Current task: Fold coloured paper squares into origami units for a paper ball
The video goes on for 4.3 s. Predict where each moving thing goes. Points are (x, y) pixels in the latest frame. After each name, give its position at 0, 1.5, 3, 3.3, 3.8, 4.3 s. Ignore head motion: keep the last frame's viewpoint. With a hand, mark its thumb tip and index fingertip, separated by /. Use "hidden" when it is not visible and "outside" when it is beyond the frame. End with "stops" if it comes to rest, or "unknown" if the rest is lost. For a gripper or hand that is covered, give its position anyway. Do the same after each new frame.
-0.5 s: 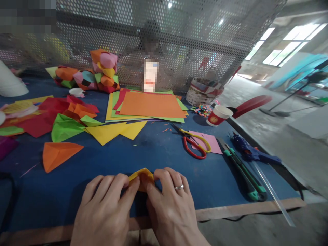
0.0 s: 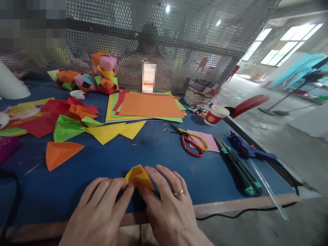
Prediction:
yellow folded origami unit: (139, 178) (140, 177) (122, 181) (40, 147) (43, 147) (43, 147)
left hand: (115, 205)/(132, 189) (133, 202)/(136, 191) (115, 156)/(115, 160) (61, 124)/(54, 119) (111, 141)/(112, 131) (125, 140)/(130, 138)
right hand: (149, 193)/(140, 188) (151, 197)/(140, 188) (176, 202)/(161, 197) (175, 203)/(158, 199) (173, 199)/(157, 196) (172, 197)/(158, 192)

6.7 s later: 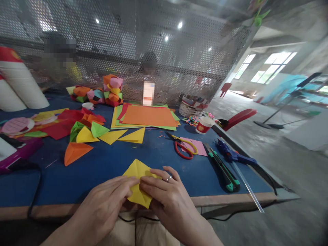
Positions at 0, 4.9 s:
yellow paper square: (139, 182) (140, 169)
left hand: (123, 191)/(139, 186) (134, 209)/(138, 194)
right hand: (158, 193)/(137, 191) (144, 191)/(135, 179)

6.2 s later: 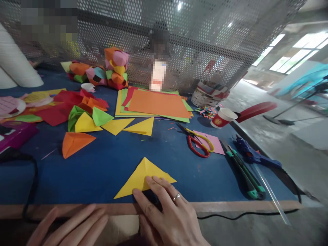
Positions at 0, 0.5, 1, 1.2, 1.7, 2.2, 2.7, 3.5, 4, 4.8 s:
yellow paper square: (144, 178) (148, 174) (149, 175) (149, 176) (148, 176) (146, 176) (146, 167) (144, 155) (148, 155) (149, 157)
red and yellow scissors: (197, 141) (197, 141) (197, 141) (197, 141) (197, 141) (194, 138) (187, 162) (196, 168) (190, 180) (189, 182)
left hand: (97, 240)/(112, 220) (145, 226)/(143, 190) unknown
right hand: (142, 208)/(135, 191) (146, 206)/(139, 189) (178, 195)/(169, 181) (177, 194)/(168, 181) (193, 157)/(187, 145) (203, 145)/(198, 134) (167, 165)/(174, 149) (180, 172)/(184, 158) (168, 197)/(183, 172) (166, 195)/(180, 175)

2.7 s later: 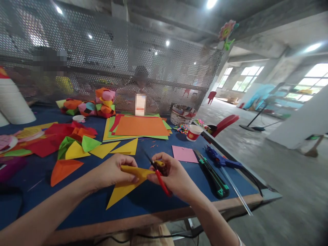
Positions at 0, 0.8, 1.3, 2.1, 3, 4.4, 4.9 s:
yellow paper square: (128, 181) (125, 170) (129, 170) (130, 172) (133, 172) (125, 187) (127, 196)
red and yellow scissors: (159, 171) (167, 175) (165, 187) (165, 190) (166, 189) (183, 162) (183, 162)
left hand: (141, 181)/(134, 176) (141, 169)/(137, 172) (141, 175)/(142, 175) (142, 177)/(143, 176) (144, 177)/(138, 182) (135, 189)/(142, 170) (121, 182)/(124, 170)
right hand: (143, 175)/(151, 163) (155, 181)/(159, 169) (147, 206)/(160, 182) (146, 204)/(159, 185) (152, 194)/(164, 187) (136, 179)/(133, 186) (152, 196)/(147, 207)

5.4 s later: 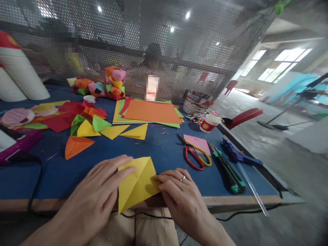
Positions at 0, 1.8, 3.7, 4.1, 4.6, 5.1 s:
right hand: (164, 184)/(158, 194) (154, 171)/(155, 180) (154, 170)/(155, 165) (154, 163)/(157, 172) (154, 163)/(156, 178) (148, 172)/(154, 167)

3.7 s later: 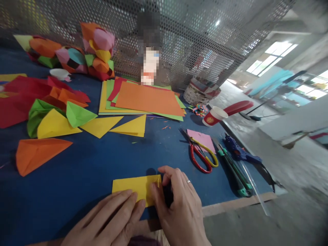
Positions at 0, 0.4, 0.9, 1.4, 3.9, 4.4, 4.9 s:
yellow paper square: (136, 191) (136, 191) (135, 191) (138, 190) hidden hidden (136, 198)
right hand: (158, 180)/(159, 173) (160, 172)/(162, 182) (159, 172)/(162, 190) (152, 183)/(158, 176) unknown

